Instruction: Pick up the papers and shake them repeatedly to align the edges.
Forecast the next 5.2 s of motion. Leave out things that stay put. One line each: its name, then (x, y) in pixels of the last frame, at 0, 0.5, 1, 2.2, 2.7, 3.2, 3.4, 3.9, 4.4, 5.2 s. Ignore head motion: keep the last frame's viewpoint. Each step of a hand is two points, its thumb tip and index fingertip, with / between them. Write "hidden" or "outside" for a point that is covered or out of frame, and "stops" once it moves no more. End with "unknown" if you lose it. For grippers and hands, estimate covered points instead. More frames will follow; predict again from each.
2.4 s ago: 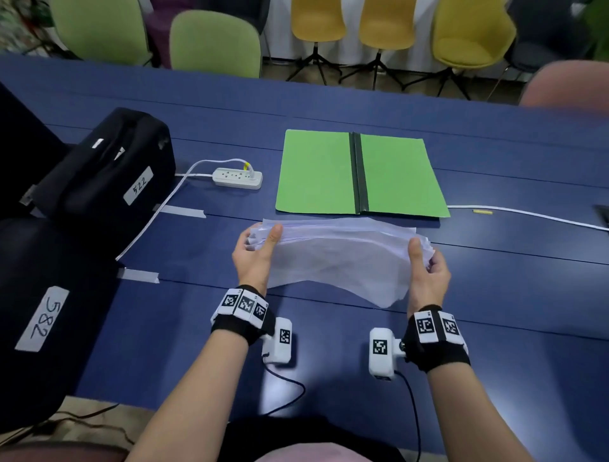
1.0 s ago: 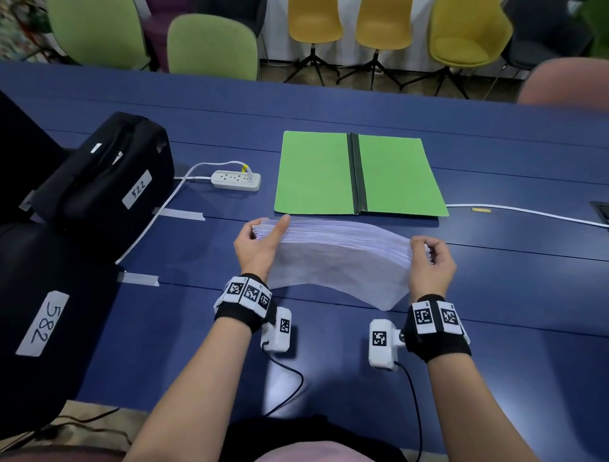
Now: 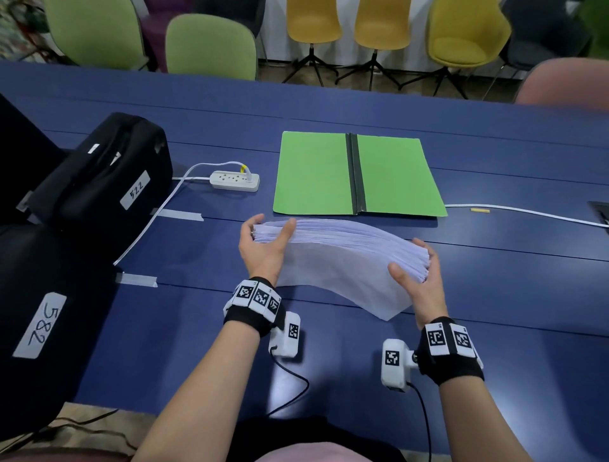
stack of white papers: (340, 259) (337, 262) (338, 251) (345, 262) (346, 253) (352, 252) (351, 251) (353, 230) (340, 260) (339, 259)
left hand: (292, 220)/(267, 216) (272, 223)/(270, 221) (275, 210)/(274, 219) (296, 226)/(299, 234) (321, 217)/(313, 231) (309, 200)/(296, 232) (304, 195)/(297, 226) (311, 186)/(297, 226) (345, 223)/(327, 195) (260, 231)/(266, 228)
right hand: (389, 267)/(411, 240) (386, 285)/(395, 269) (392, 263)/(394, 258) (382, 249)/(382, 244) (379, 233)/(378, 240) (400, 216)/(395, 215) (404, 211)/(397, 216) (386, 217)/(388, 221) (359, 228)/(372, 253) (396, 274)/(397, 264)

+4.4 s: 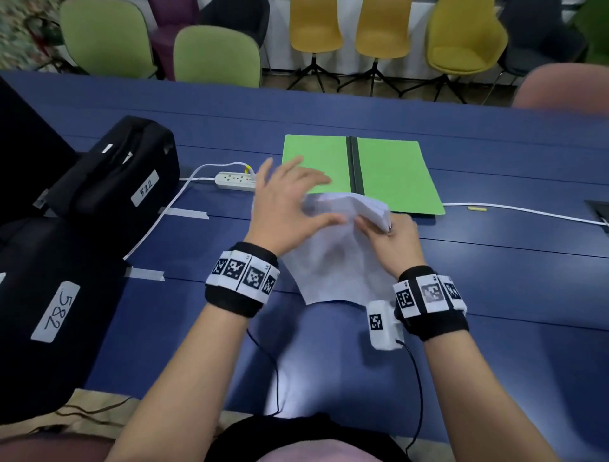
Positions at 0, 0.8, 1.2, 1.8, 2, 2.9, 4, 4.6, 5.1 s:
stack of white papers: (338, 248) (337, 249) (331, 272) (337, 257) (338, 257) (329, 260) (357, 216) (354, 247) (356, 250)
left hand: (342, 211)/(326, 187) (263, 222)/(268, 219) (281, 261)/(278, 255) (288, 229)/(284, 239) (287, 223)/(285, 233) (277, 221)/(271, 238) (321, 209)/(330, 217) (324, 194)/(323, 224) (328, 213)/(332, 226)
right hand: (356, 218)/(368, 241) (392, 263)/(393, 254) (378, 276)/(379, 269) (401, 241)/(389, 246) (398, 242)/(394, 239) (378, 253)/(377, 257) (391, 219)/(390, 226) (402, 213)/(391, 227) (392, 226)/(390, 233)

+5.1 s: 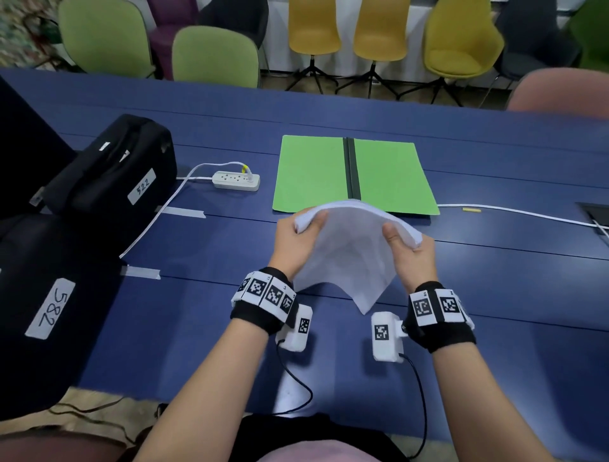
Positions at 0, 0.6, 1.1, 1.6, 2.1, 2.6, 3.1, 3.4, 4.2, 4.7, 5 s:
stack of white papers: (350, 248) (328, 257) (327, 243) (329, 271) (331, 269) (358, 238) (355, 254) (354, 248) (364, 255) (369, 243) (380, 271)
left hand: (323, 212)/(327, 224) (336, 216)/(313, 216) (265, 226)/(264, 211) (280, 249)/(278, 249) (303, 244)/(302, 237) (336, 222)/(339, 212) (321, 197)/(313, 216) (319, 195)/(314, 217) (343, 257)/(337, 244) (337, 248)/(337, 248) (351, 286)/(341, 296)
right hand: (386, 224)/(384, 232) (349, 219)/(355, 236) (401, 247)/(412, 246) (380, 273)/(390, 276) (362, 258)/(368, 268) (383, 244)/(388, 241) (405, 216)/(391, 234) (387, 223)/(390, 234) (394, 232)/(394, 240) (384, 271)/(387, 267) (406, 290)/(404, 289)

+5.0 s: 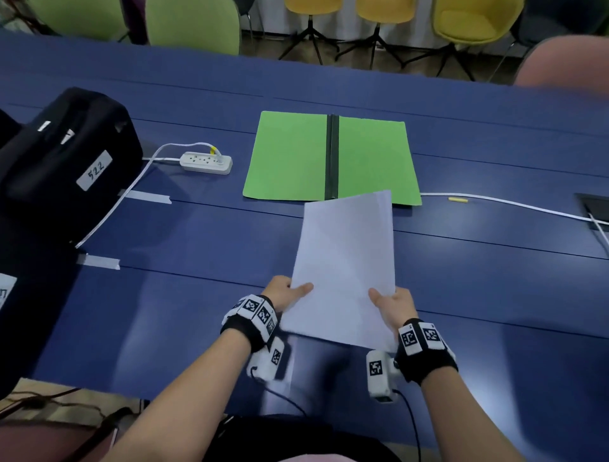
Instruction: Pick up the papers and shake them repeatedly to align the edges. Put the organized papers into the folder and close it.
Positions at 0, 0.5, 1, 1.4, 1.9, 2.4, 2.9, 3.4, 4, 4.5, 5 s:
stack of white papers: (344, 270) (403, 239) (419, 221) (398, 237) (379, 287) (362, 290) (335, 287) (332, 298) (332, 296) (324, 299) hidden
green folder with black spine: (332, 158) (332, 158) (335, 154) (330, 210) (312, 291) (301, 292) (283, 291) (280, 294) (277, 294) (277, 298) (339, 303)
left hand: (313, 284)/(302, 295) (315, 246)/(317, 239) (346, 218)/(341, 201) (328, 299)/(322, 278) (269, 303)/(262, 302) (235, 314)/(187, 294) (215, 304)/(166, 275) (214, 304)/(165, 276) (200, 293)/(183, 272) (226, 279)/(244, 268) (298, 302)/(287, 287)
right hand: (371, 290)/(369, 289) (419, 263)/(417, 262) (433, 245)/(429, 244) (420, 260)/(418, 258) (405, 313)/(407, 313) (390, 315)/(394, 315) (364, 312)/(367, 313) (358, 322)/(365, 325) (356, 321)/(362, 322) (329, 274)/(351, 261) (370, 297)/(378, 289)

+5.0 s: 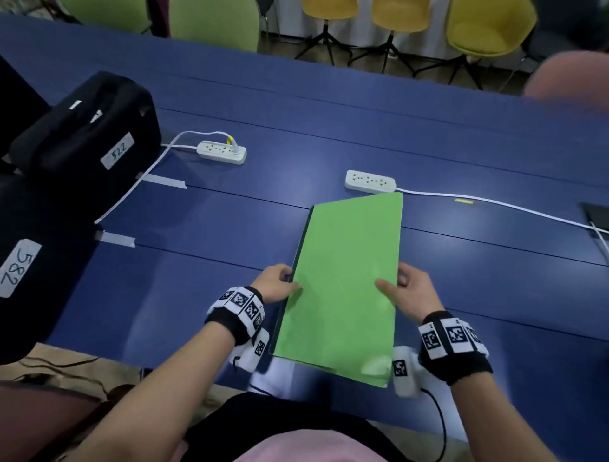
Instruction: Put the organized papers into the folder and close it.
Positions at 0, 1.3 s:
green folder with black spine: (343, 288) (309, 282)
left hand: (304, 284)/(293, 271) (279, 273)/(254, 263)
right hand: (373, 281)/(381, 275) (351, 303)/(346, 299)

